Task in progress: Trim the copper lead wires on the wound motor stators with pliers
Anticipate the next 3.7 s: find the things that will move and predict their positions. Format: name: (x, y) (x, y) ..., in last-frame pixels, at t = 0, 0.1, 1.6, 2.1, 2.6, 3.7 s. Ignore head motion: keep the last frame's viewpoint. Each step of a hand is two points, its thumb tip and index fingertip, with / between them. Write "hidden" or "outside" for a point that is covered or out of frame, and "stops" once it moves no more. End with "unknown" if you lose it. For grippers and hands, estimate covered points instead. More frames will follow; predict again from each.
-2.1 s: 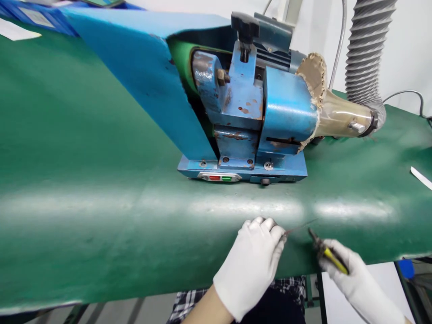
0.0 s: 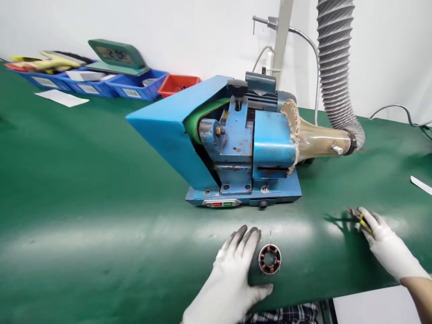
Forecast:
yellow-handled cutting pliers: (356, 228) (359, 225) (378, 243) (378, 243) (378, 243) (343, 294)
copper-wound motor stator: (270, 259) (271, 260) hidden hidden (281, 299) (270, 313)
left hand: (262, 284)/(262, 235) (268, 287)/(275, 243) unknown

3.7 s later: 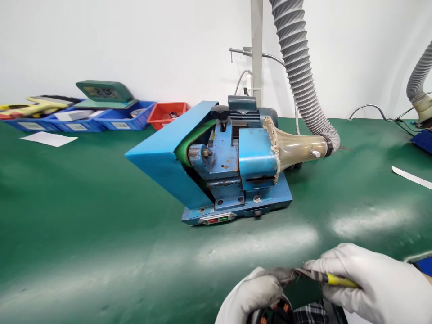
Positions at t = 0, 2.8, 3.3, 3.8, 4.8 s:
yellow-handled cutting pliers: (324, 278) (305, 281) (332, 226) (330, 233) (330, 233)
copper-wound motor stator: (271, 315) hidden (272, 293) (280, 287) (299, 273)
right hand: (328, 298)/(325, 299) (292, 288)/(304, 295) (319, 238)/(320, 218) (280, 292)/(287, 264) (285, 291)/(302, 256)

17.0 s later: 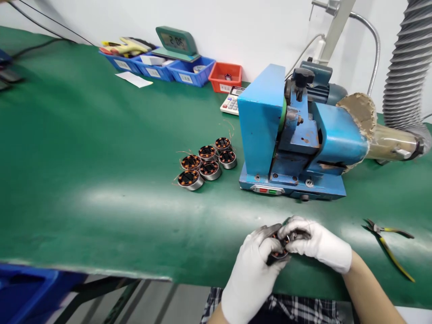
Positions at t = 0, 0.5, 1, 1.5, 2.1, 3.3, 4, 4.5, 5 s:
copper-wound motor stator: (280, 245) (279, 245) (280, 246) (281, 245) (287, 249) (284, 244) (293, 263) (294, 272) (298, 251)
left hand: (280, 256)/(281, 256) (282, 256)/(282, 255) (281, 255)/(279, 254) (282, 253)/(283, 244) (303, 274)/(297, 221) (284, 260)/(287, 231) (295, 287)/(314, 289) (296, 285)/(316, 274) (285, 251)/(304, 239)
right hand: (286, 248)/(281, 238) (296, 232)/(295, 237) (318, 223)/(316, 225) (306, 244)/(300, 249) (301, 254)/(287, 232) (311, 248)/(295, 242) (322, 255)/(312, 265) (323, 265)/(315, 273) (304, 237)/(299, 255)

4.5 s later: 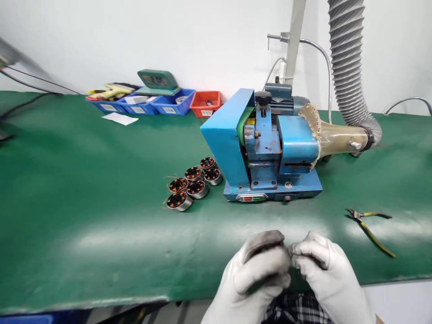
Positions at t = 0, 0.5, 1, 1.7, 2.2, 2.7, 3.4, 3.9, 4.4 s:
yellow-handled cutting pliers: (368, 224) (368, 224) (366, 221) (363, 232) (323, 268) (321, 268) (320, 267) (326, 230) (364, 218)
copper-wound motor stator: (271, 265) (283, 249) (279, 254) (291, 251) (291, 251) (291, 251) (290, 253) (264, 240) (275, 251)
left hand: (276, 277)/(285, 260) (271, 251)/(286, 237) (285, 271)/(284, 241) (292, 247)/(295, 253) (291, 249)/(295, 253) (292, 250)/(297, 251) (292, 251)/(295, 252) (267, 244)/(262, 213) (276, 279)/(267, 229)
right hand: (298, 254)/(290, 262) (287, 235)/(286, 254) (351, 221)/(347, 223) (354, 233)/(359, 221) (315, 277)/(311, 283) (314, 277)/(307, 281) (307, 269)/(312, 282) (328, 212)/(321, 208) (360, 218)/(352, 201)

